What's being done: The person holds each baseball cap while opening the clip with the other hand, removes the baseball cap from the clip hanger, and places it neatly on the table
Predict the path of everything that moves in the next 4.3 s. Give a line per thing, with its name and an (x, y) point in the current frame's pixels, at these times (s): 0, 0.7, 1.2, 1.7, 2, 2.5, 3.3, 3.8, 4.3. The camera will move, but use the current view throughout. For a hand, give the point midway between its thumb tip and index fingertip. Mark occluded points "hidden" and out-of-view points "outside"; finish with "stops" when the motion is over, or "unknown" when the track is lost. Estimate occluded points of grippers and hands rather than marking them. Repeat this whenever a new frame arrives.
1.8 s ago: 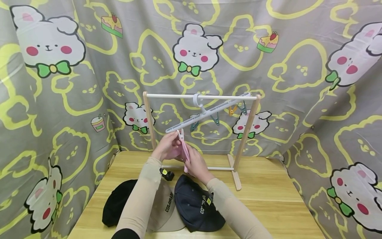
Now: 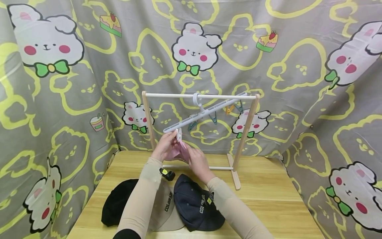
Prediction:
right hand: (186, 151) (188, 150) (191, 150) (191, 150) (192, 150) (193, 150) (196, 150) (198, 150) (199, 151)

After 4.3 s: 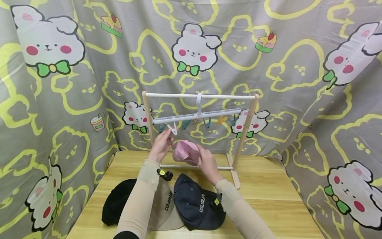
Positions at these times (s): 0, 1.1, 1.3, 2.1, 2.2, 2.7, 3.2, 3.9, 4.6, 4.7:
pink baseball cap: (186, 153) (191, 155) (192, 156) (197, 157) (198, 157) (201, 159) (205, 160) (210, 162) (217, 164) (218, 165)
left hand: (172, 128) (171, 134) (171, 135) (170, 141) (169, 142) (167, 146) (164, 151) (162, 155) (160, 158) (160, 158)
right hand: (199, 150) (205, 154) (206, 155) (212, 156) (212, 157) (215, 158) (220, 160) (225, 162) (233, 165) (234, 166)

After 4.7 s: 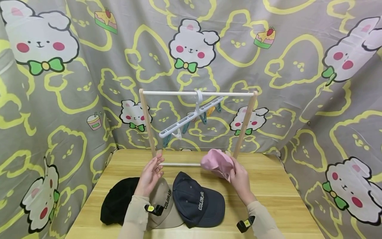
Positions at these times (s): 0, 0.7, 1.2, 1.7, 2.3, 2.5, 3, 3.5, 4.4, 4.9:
pink baseball cap: (217, 163) (226, 164) (233, 166) (239, 173) (235, 179) (237, 185) (238, 188) (237, 190) (236, 191) (234, 192)
right hand: (233, 164) (242, 168) (250, 170) (255, 176) (246, 186) (242, 190) (236, 193) (232, 195) (227, 199) (224, 201)

